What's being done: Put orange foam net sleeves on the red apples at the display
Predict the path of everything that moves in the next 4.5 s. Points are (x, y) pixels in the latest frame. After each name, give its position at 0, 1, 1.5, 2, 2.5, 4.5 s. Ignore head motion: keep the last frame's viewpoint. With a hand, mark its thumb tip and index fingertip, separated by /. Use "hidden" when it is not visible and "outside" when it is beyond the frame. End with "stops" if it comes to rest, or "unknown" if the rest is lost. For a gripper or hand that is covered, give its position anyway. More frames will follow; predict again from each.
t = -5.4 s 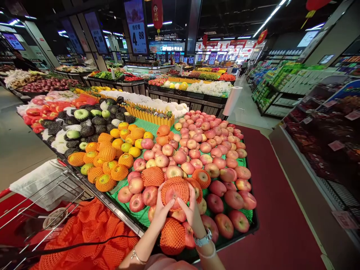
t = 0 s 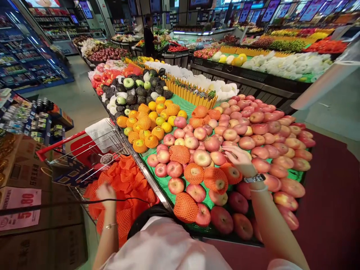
orange foam net sleeve: hidden hidden (115, 173) hidden hidden (197, 184)
left hand: (121, 190)/(122, 187) (143, 180)/(143, 178) (121, 177)/(121, 179) unknown
right hand: (226, 151)/(220, 150) (222, 174)/(216, 169) (227, 179)/(221, 174) (236, 192)/(228, 188) (225, 198)/(218, 196) (204, 196)/(206, 174)

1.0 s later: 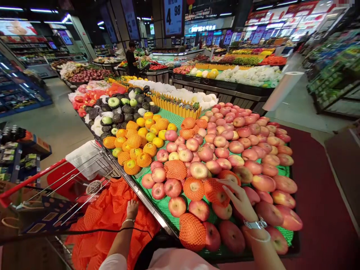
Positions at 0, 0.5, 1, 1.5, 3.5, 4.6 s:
orange foam net sleeve: hidden (105, 203) hidden hidden (200, 202) (188, 203)
left hand: (139, 205)/(139, 202) (112, 207)/(113, 209) unknown
right hand: (222, 186)/(216, 181) (228, 191)/(222, 186) (241, 204)/(231, 201) (232, 215)/(224, 213) (209, 215)/(206, 189) (191, 214)/(190, 198)

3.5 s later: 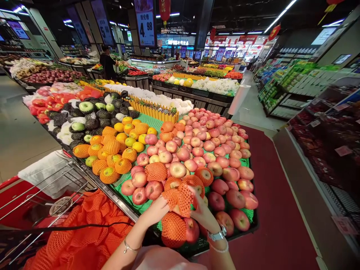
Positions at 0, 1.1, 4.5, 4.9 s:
orange foam net sleeve: (179, 200) (167, 202) (155, 189) (161, 185)
left hand: (173, 203)/(177, 207) (172, 205)/(175, 201) (156, 192)/(157, 198) (160, 195)/(163, 200)
right hand: (188, 211)/(184, 187) (171, 213)/(169, 197) unknown

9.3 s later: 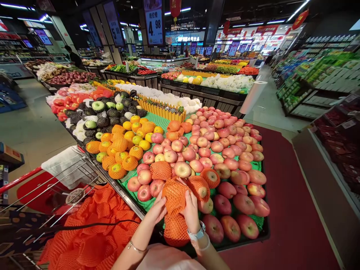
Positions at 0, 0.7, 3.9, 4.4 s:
orange foam net sleeve: (174, 197) (173, 198) (183, 131) (183, 131)
yellowish red apple: (175, 195) (174, 196) (183, 131) (183, 131)
left hand: (165, 196)/(172, 186) (164, 200)/(164, 186) (128, 206)/(126, 212) unknown

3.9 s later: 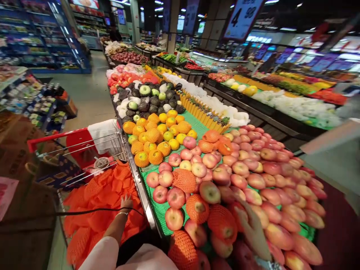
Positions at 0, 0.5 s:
right hand: (235, 211)/(232, 201) (233, 239)/(225, 229)

